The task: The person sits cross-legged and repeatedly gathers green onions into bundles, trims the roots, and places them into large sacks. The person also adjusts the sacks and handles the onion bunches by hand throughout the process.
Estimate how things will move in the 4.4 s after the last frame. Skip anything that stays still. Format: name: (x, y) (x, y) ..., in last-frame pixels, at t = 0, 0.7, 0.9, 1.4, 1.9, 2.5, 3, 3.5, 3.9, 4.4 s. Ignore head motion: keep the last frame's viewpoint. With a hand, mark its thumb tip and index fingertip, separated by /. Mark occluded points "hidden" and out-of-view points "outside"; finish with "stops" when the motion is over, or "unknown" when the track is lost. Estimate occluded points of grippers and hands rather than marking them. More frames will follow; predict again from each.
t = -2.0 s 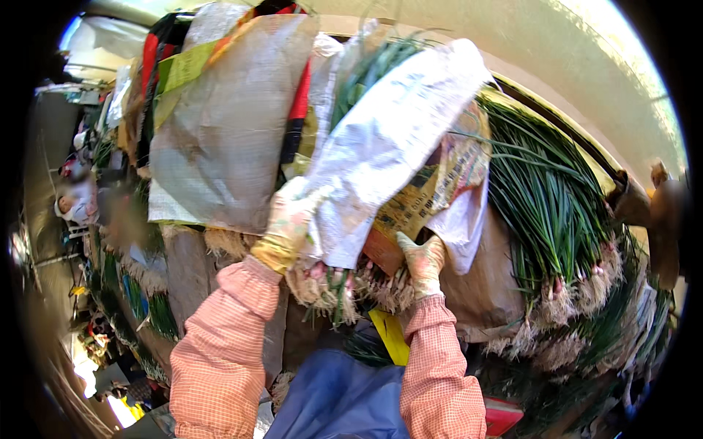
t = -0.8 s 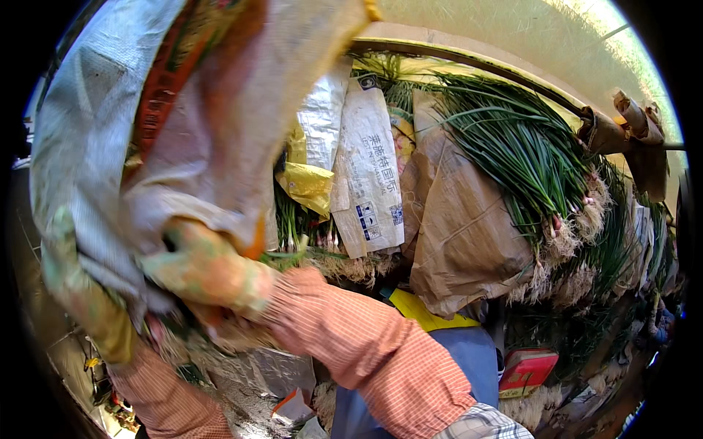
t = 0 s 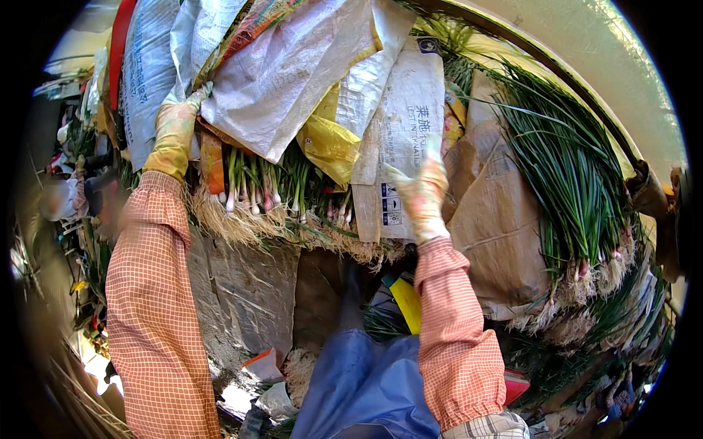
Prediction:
white sack with orange and yellow print: (280, 71) (286, 75) (289, 72) (288, 79) (278, 96) (312, 86) (339, 89) (429, 128) (461, 125) (461, 125)
white paper-backed sack with dark blue logos: (401, 143) (470, 177) (510, 187) (570, 208) (563, 198) (562, 181) stops
large bunch of green onions: hidden hidden hidden hidden hidden hidden hidden (303, 122) (500, 126) (500, 126)
bunch of green onions: hidden (362, 194) (391, 179) (389, 164) (389, 164) (416, 149) (438, 189) (449, 215) (463, 209) (466, 210)
left hand: (212, 82)/(207, 72) (201, 84)/(195, 84) (215, 78)/(211, 76) (216, 84)/(205, 87) (205, 85)/(204, 75) (228, 71)/(230, 58) (274, 105)/(272, 92) (402, 155)/(393, 128) (370, 262)/(364, 260) (409, 250)/(407, 244)
right hand: (388, 170)/(412, 143) (498, 242)/(493, 226) (529, 263)/(527, 250) (582, 273)/(582, 264) (611, 243)/(625, 213) (374, 212)/(377, 210) (444, 237)/(450, 227) (432, 232)/(431, 224) (452, 232)/(439, 220) (477, 281)/(481, 275)

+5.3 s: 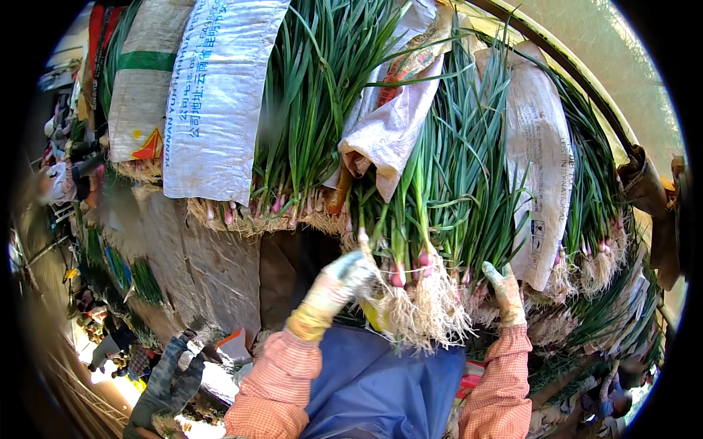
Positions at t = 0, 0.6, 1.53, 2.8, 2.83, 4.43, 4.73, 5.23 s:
bunch of green onions: (450, 198) (446, 182) (499, 193) (471, 179) stops
bunch of green onions: (591, 187) (591, 187) (585, 201) (554, 202) (530, 192) (551, 252) (547, 230) (578, 243)
left hand: (369, 270)/(370, 258) (388, 205)/(352, 182) (462, 239)/(427, 207) (505, 236)/(488, 231) (506, 234)/(490, 229) (497, 302)/(489, 274) (396, 284)/(389, 265) (502, 314)/(483, 269)
right hand: (487, 266)/(494, 256) (472, 236)/(478, 221) (602, 230)/(618, 211) (592, 249)/(614, 224) (595, 240)/(613, 216) (576, 231)/(578, 220) (589, 233)/(589, 232) (558, 322)/(554, 312)

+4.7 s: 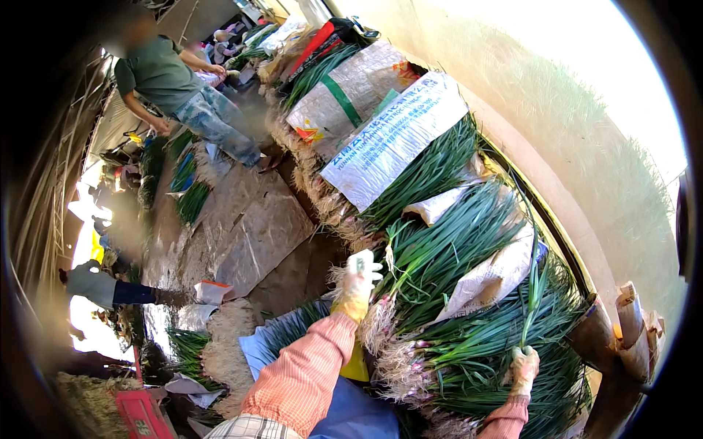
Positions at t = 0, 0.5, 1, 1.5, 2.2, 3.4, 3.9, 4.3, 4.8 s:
white sack with light blue lettering: (395, 140) (395, 140) (395, 140) (396, 140) (387, 133) (362, 115) (368, 97) (370, 107) (394, 125)
white sack with orange and yellow print: (439, 203) (439, 203) (439, 203) (439, 203) (430, 176) (425, 181) stops
large bunch of green onions: (423, 176) (423, 176) (423, 176) (423, 176) (423, 176) (394, 153) (390, 141) (421, 130) (421, 130)
bunch of green onions: (489, 340) (496, 330) (495, 351) (500, 322) (500, 322) (500, 322) (500, 322) (500, 322) (489, 354)
left hand: (373, 254)/(375, 253) (410, 287)/(413, 267) (416, 365)/(429, 345) (361, 204)/(361, 161) (358, 189)/(361, 156) (328, 143)/(336, 131) (332, 143)/(341, 130) (335, 150)/(340, 131) (431, 337)/(430, 315)
right hand: (520, 351)/(522, 353) (454, 375)/(456, 373) (489, 370)/(487, 362) (423, 261)/(452, 239) (413, 184)/(413, 183) (353, 186)/(358, 192) (365, 171)/(377, 175) (357, 254)/(365, 243) (450, 404)/(449, 406)

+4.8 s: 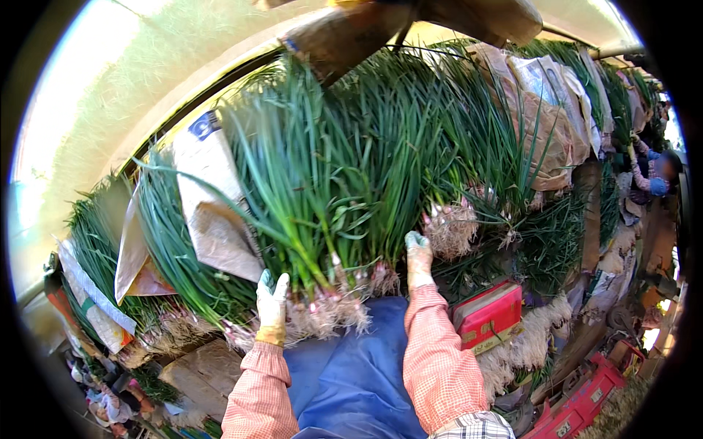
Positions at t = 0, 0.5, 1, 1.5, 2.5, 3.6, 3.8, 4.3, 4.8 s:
white paper-backed sack with dark blue logos: (214, 203) (214, 203) (214, 203) (214, 203) (214, 203) (286, 183) (276, 192) (301, 185) (272, 214)
brown paper sack: hidden (388, 221) (388, 221) (327, 259) (334, 217) hidden hidden hidden hidden
bunch of green onions: (181, 252) (181, 252) (181, 252) (181, 252) (181, 252) (213, 242) (224, 228) (231, 233) (219, 236)
bunch of green onions: (324, 198) (319, 188) (342, 184) (326, 199) (304, 158) stops
left hand: (283, 278)/(266, 271) (277, 262)/(259, 255) (397, 238)/(343, 229) (351, 286)/(335, 281) (348, 268)/(353, 266) (206, 295)/(207, 299) (238, 268)/(227, 276) (213, 302)/(216, 308) (258, 281)/(233, 289)
right hand: (404, 235)/(410, 233) (364, 235)/(361, 232) (420, 221)/(422, 194) (405, 236)/(400, 224) (359, 215)/(356, 213) (344, 215)/(342, 213) (365, 243)/(350, 227) (372, 244)/(356, 221) (366, 291)/(341, 260)

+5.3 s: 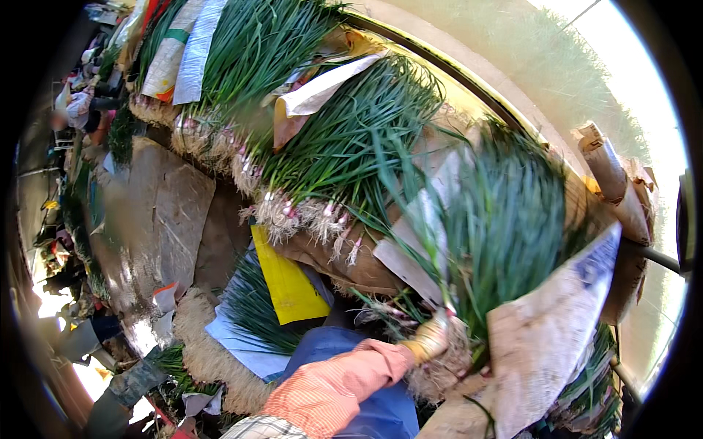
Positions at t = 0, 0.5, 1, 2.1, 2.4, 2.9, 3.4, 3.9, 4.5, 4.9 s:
white paper-backed sack with dark blue logos: (544, 335) (525, 280) (525, 280) (525, 280) hidden hidden hidden hidden hidden hidden
brown paper sack: (341, 258) (341, 258) (341, 258) (425, 278) (440, 266) (430, 271) (526, 279) (461, 199) stops
bunch of green onions: (494, 247) (476, 216) (563, 246) (563, 246) (563, 246) (563, 246) hidden hidden hidden hidden
small bunch of green onions: (351, 148) (351, 148) (354, 159) (475, 223) (471, 208) (455, 190) stops
pale sack with green characters: (423, 230) (423, 230) (423, 230) (423, 230) (423, 230) (383, 194) (403, 190) (387, 184) (387, 180) (373, 175)
left hand: (450, 318)/(449, 314) (436, 298)/(428, 297) (298, 206)/(281, 184) (436, 302)/(428, 264) (421, 284)/(422, 254) (327, 215)/(329, 217) (418, 256)/(402, 237) (393, 257)/(386, 245) (327, 193)/(307, 176) (287, 187)/(285, 179)
right hand: (487, 398)/(491, 389) (425, 298)/(438, 298) (411, 256)/(403, 222) (477, 346)/(477, 339) (453, 324)/(455, 318) (460, 323)/(463, 315) (486, 362)/(489, 357) (373, 228)/(360, 193) (332, 192)/(346, 187) (317, 191)/(317, 193)

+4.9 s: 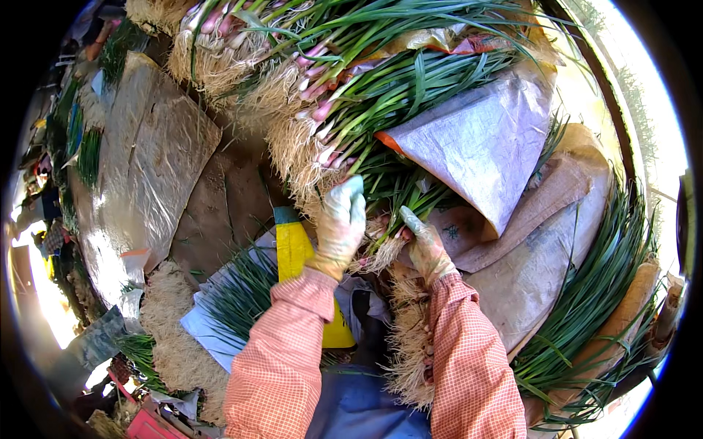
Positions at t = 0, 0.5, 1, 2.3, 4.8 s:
large bunch of green onions: (351, 22) (351, 22) (351, 22) hidden outside
small bunch of green onions: (384, 203) (383, 200) (403, 211) (477, 224) (610, 286)
left hand: (367, 195)/(366, 180) (363, 180)/(348, 159) (411, 209)/(391, 192) (464, 272)/(499, 269) outside
right hand: (406, 210)/(401, 211) (401, 196)/(394, 195) (433, 200)/(412, 198) (533, 217)/(516, 214) (460, 90)/(458, 84)

